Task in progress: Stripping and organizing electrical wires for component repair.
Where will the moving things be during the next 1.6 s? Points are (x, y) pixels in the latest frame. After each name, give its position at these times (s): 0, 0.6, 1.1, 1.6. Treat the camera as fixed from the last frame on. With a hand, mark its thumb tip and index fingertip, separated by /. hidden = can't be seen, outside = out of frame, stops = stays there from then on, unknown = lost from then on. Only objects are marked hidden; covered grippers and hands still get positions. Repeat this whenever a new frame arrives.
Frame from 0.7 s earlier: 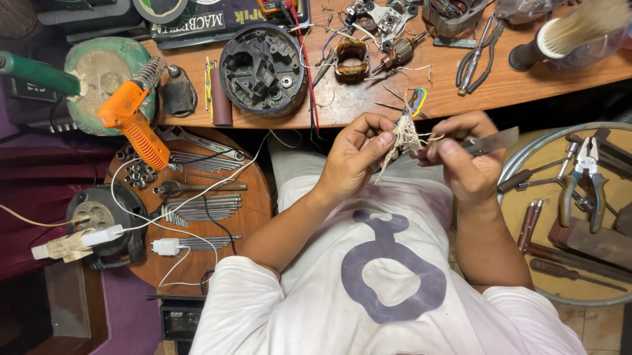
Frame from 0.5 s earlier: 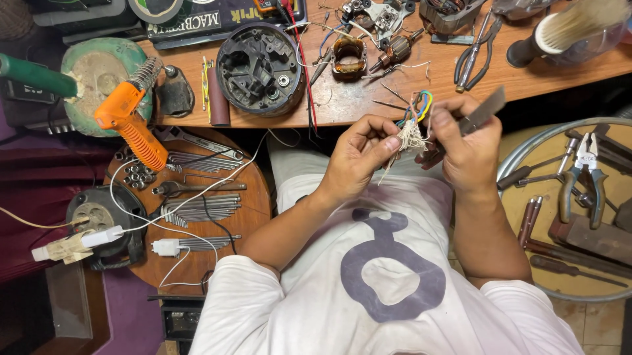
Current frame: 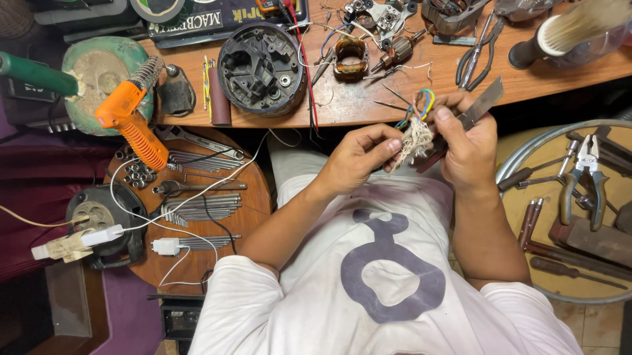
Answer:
bundle of colored wires with frayed white string: (417, 133) (407, 120) (405, 118) (408, 114)
knife with flat steel blade: (466, 120) (460, 144) (455, 145) (468, 123)
left hand: (398, 144)/(408, 143) (402, 143)/(399, 137) (403, 141)/(395, 135) (392, 135)/(401, 130)
right hand: (439, 105)/(434, 102) (419, 135)/(430, 117) (417, 134)/(423, 112) (440, 114)/(451, 104)

